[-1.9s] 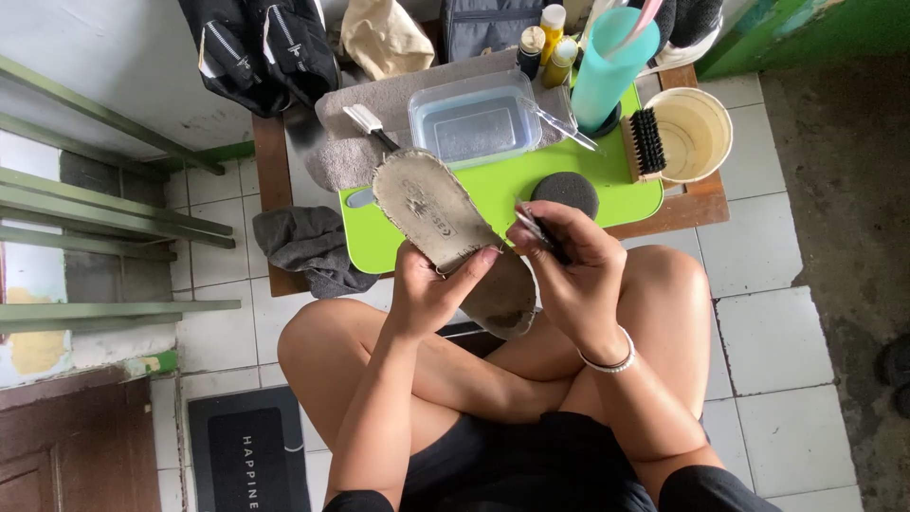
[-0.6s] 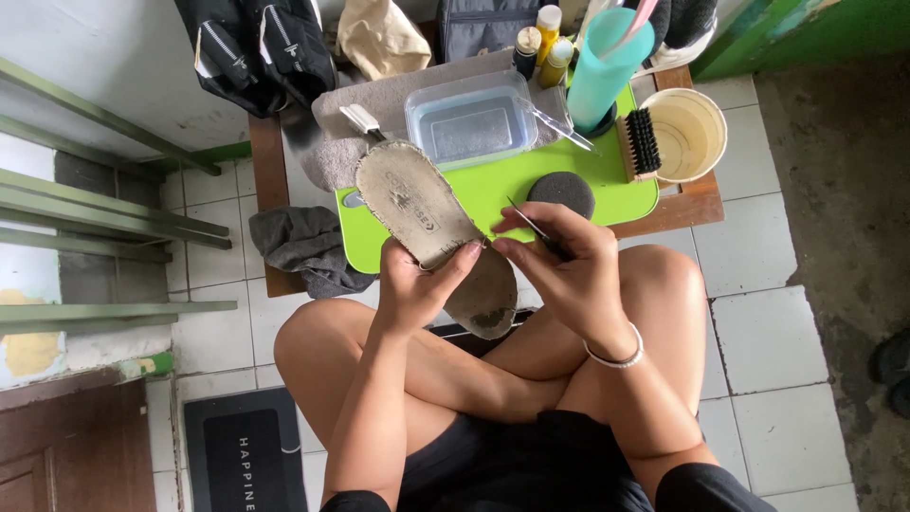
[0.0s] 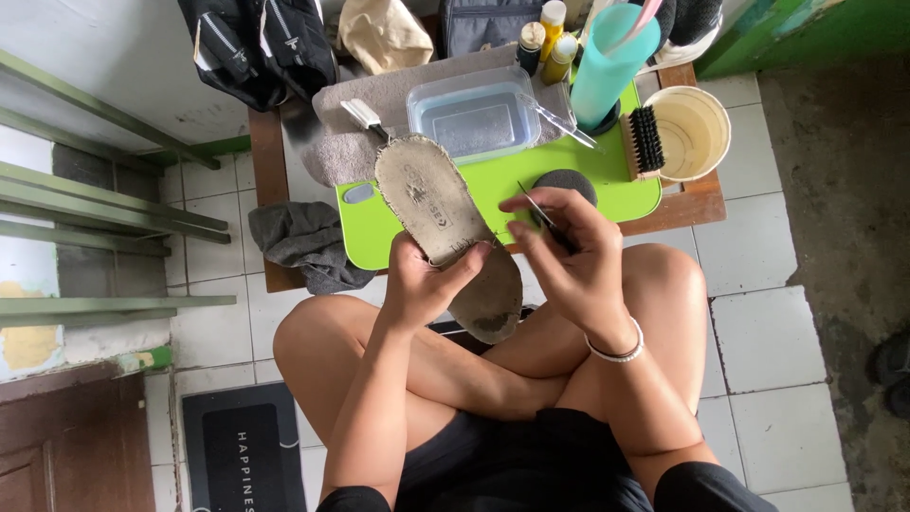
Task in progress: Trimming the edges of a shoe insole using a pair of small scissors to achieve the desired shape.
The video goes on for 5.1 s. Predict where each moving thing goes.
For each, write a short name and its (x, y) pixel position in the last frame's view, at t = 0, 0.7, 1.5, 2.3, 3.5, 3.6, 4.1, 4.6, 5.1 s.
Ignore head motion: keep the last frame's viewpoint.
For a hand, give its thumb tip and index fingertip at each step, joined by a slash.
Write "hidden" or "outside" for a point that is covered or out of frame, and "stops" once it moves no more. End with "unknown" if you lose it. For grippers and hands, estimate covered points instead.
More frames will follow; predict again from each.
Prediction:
worn beige shoe insole: (448, 235) (449, 235) (464, 243) (428, 232) (409, 231) (408, 231) (401, 223) (410, 223) (368, 212)
small black-handled thread snips: (549, 222) (560, 220) (551, 229) (541, 221) (503, 238) (506, 240) (524, 230) (527, 219) (590, 214)
left hand: (490, 246)/(474, 256) (484, 250)/(474, 248) (500, 244)/(485, 242) (464, 217)/(444, 241) (450, 228)/(439, 205) (447, 229)/(439, 208) (445, 222)/(436, 208) (447, 225)/(439, 216) (404, 207)/(386, 189)
right hand: (507, 223)/(512, 207) (527, 211)/(532, 206) (525, 201)/(519, 213) (514, 217)/(510, 199) (480, 238)/(477, 216) (484, 239)/(481, 215) (498, 230)/(499, 203) (480, 228)/(495, 205) (549, 213)/(562, 203)

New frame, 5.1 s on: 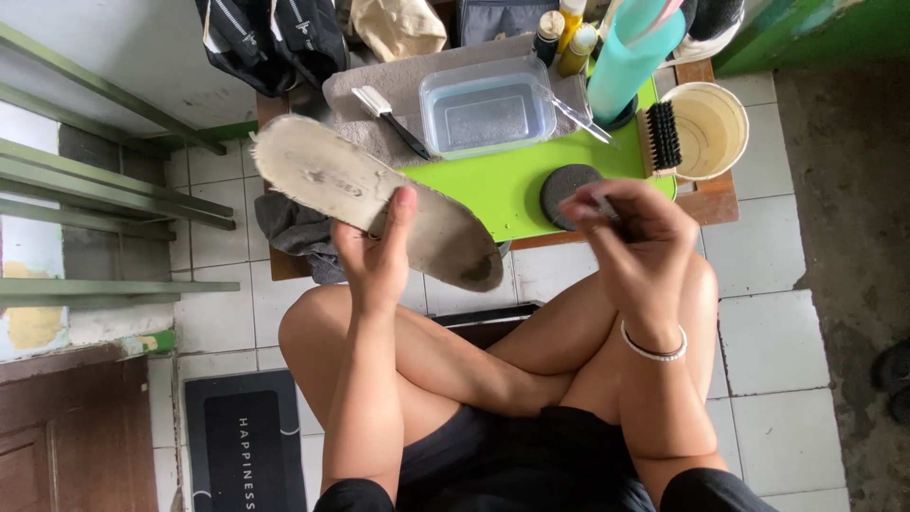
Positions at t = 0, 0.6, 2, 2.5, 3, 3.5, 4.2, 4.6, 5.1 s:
worn beige shoe insole: (378, 202) (419, 210) (391, 203) (389, 205) (394, 205) (382, 208) (416, 218) (440, 222) (415, 215)
small black-handled thread snips: (609, 210) (552, 213) (546, 211) (513, 219) (509, 221) (519, 231) (541, 222) stops
left hand: (415, 198)/(396, 179) (455, 211)/(447, 209) (420, 196)/(408, 182) (421, 197)/(397, 178) (422, 199)/(405, 182) (413, 204)/(394, 186) (456, 217)/(449, 223) (479, 221)/(470, 224) (454, 213)/(450, 210)
right hand: (565, 208)/(580, 198) (504, 227)/(511, 212) (527, 207)/(521, 181) (493, 219)/(496, 195) (494, 215)/(493, 197) (503, 234)/(508, 210) (508, 219)/(517, 205) (494, 224)/(506, 208) (498, 228)/(503, 205)

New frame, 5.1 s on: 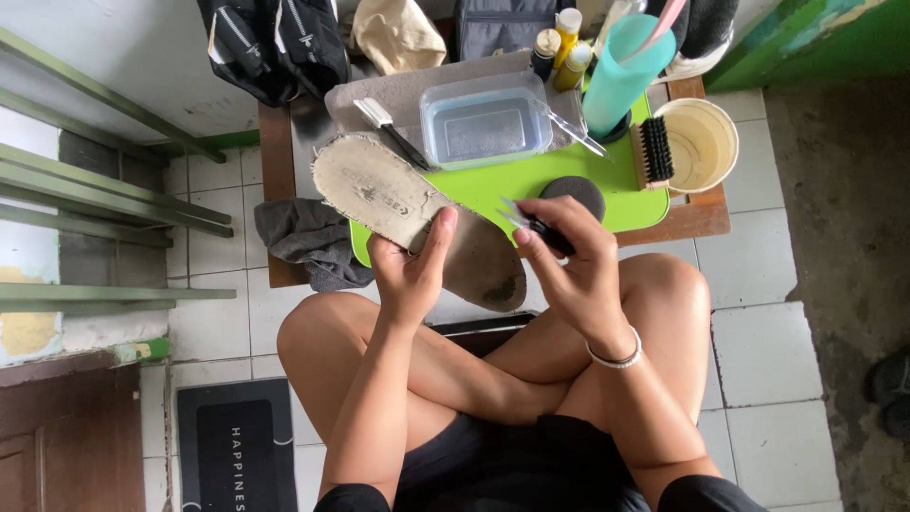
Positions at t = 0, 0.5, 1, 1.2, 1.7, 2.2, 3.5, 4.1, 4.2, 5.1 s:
worn beige shoe insole: (419, 220) (417, 221) (420, 220) (422, 220) (422, 221) (415, 223) (410, 223) stops
small black-handled thread snips: (537, 228) (516, 233) (516, 235) (517, 237) (515, 237) (521, 231) (515, 239) (525, 236) (533, 233) (515, 235)
left hand: (458, 219)/(454, 216) (461, 221)/(449, 202) (461, 222)/(451, 203) (463, 223)/(453, 203) (460, 218)/(453, 203) (454, 220)/(443, 205) (456, 221)/(445, 199) (442, 218)/(437, 202) stops
right hand: (501, 234)/(506, 212) (495, 237)/(497, 213) (496, 233)/(496, 213) (496, 237)/(496, 215) (492, 237)/(492, 216) (499, 234)/(508, 196) (502, 244)/(512, 244) (519, 238)/(525, 238) (522, 237)/(535, 236) (504, 240)/(516, 225)

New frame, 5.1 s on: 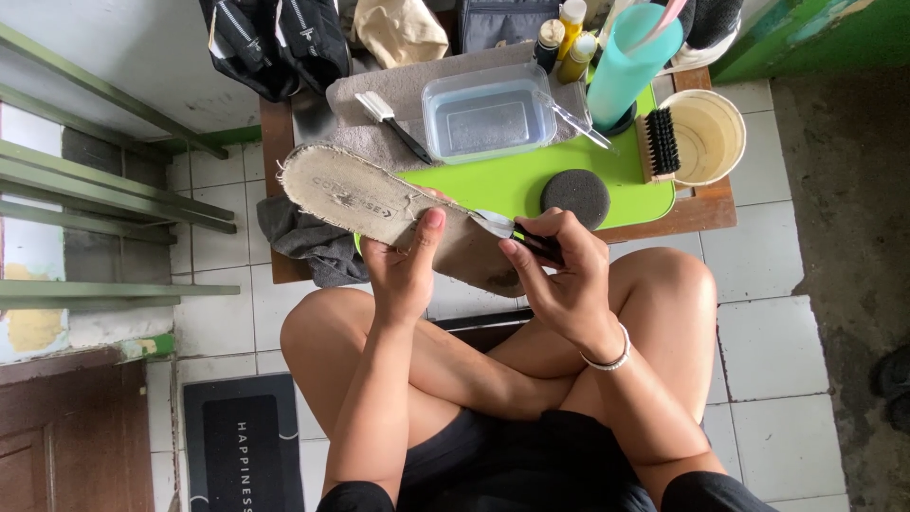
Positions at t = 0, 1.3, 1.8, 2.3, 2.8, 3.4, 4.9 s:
worn beige shoe insole: (407, 219) (412, 232) (409, 233) (412, 237) (405, 222) (421, 230) (433, 251)
small black-handled thread snips: (518, 233) (524, 233) (527, 233) (523, 233) (521, 232) (521, 247) (519, 258)
left hand: (444, 218)/(435, 198) (455, 225)/(441, 208) (453, 223)/(438, 207) (460, 225)/(440, 209) (447, 224)/(427, 201) (444, 217)/(432, 206) (455, 223)/(439, 230)
right hand: (507, 238)/(519, 223) (509, 233)/(527, 229) (511, 233)/(530, 231) (507, 234)/(526, 233) (511, 239)/(521, 230) (510, 258)/(520, 244) (513, 268)/(517, 255)

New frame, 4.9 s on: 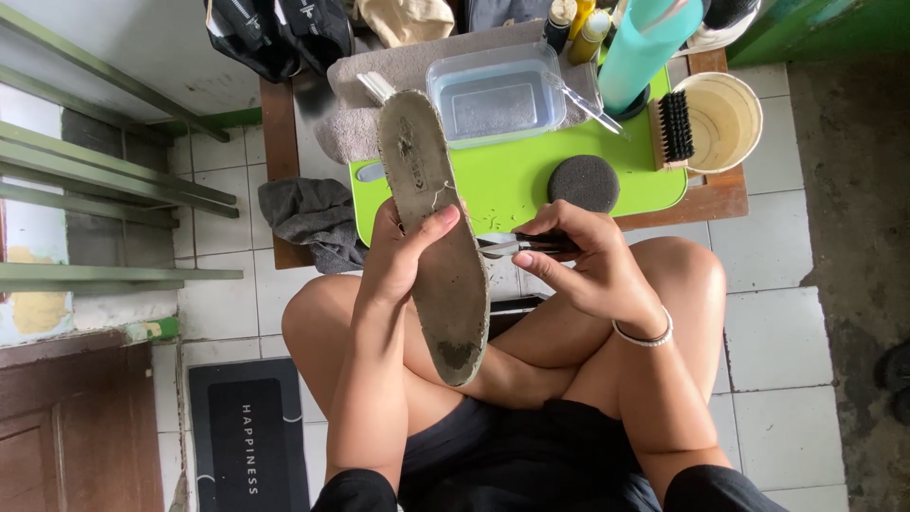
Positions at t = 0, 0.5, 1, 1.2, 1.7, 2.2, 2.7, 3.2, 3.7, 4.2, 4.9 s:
worn beige shoe insole: (437, 238) (440, 238) (439, 235) (431, 227) (418, 213) (425, 215) (433, 220) (437, 223) (418, 213) (420, 215) (430, 218)
small black-handled thread snips: (526, 246) (527, 245) (529, 246) (551, 246) (522, 230) (530, 221) (524, 226) (526, 226) (534, 257) (533, 227) (528, 228)
left hand: (460, 209)/(443, 216) (460, 211)/(448, 214) (462, 208)/(447, 211) (462, 209)/(446, 213) (453, 209)/(443, 203) (476, 212)/(460, 190) (482, 216)/(470, 194) (485, 215)/(479, 196) (463, 216)/(451, 193) (473, 219)/(459, 191) (486, 224)/(464, 196)
right hand: (519, 256)/(524, 242) (519, 254)/(527, 244) (523, 255)/(534, 252) (549, 259)/(559, 249) (511, 244)/(520, 233) (516, 226)/(524, 222) (513, 229)/(516, 226) (512, 231)/(515, 232) (516, 275)/(537, 255) (519, 235)/(536, 232) (515, 232)/(525, 236)

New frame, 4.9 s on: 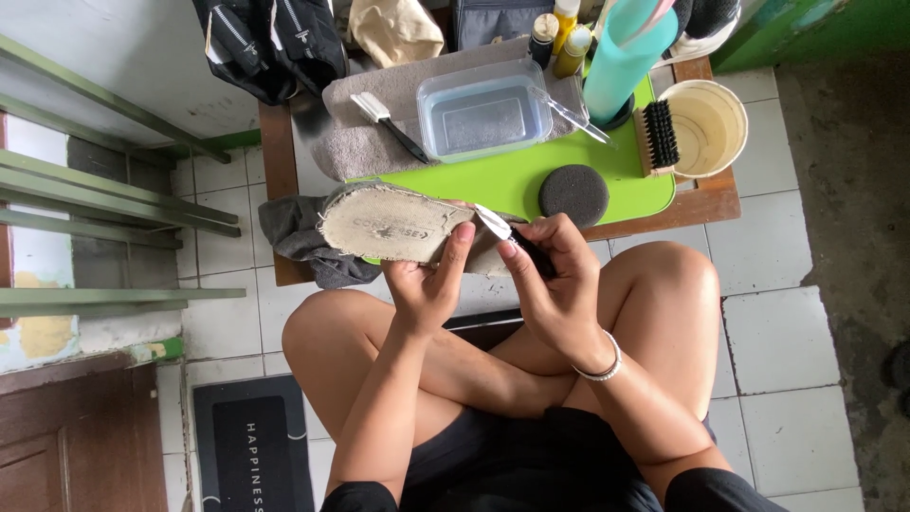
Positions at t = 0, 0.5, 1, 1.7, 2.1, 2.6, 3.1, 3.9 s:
worn beige shoe insole: (421, 230) (412, 234) (394, 228) (451, 237) (457, 241) (457, 237) (457, 234) (451, 238)
small black-handled thread snips: (515, 238) (571, 240) (606, 182) (539, 212) (534, 212) (525, 221) (528, 221) (566, 201)
left hand: (475, 235)/(453, 208) (450, 231)/(436, 210) (400, 212)/(392, 189) (476, 240)/(449, 180) (472, 226)/(453, 193) (480, 223)/(457, 208) (480, 219)/(454, 204) (468, 226)/(442, 198)
right hand: (503, 242)/(512, 245) (559, 252)/(575, 238) (600, 191)/(609, 180) (521, 221)/(533, 205) (522, 216)/(528, 204) (505, 226)/(524, 218) (510, 225)/(527, 220) (549, 202)/(558, 199)

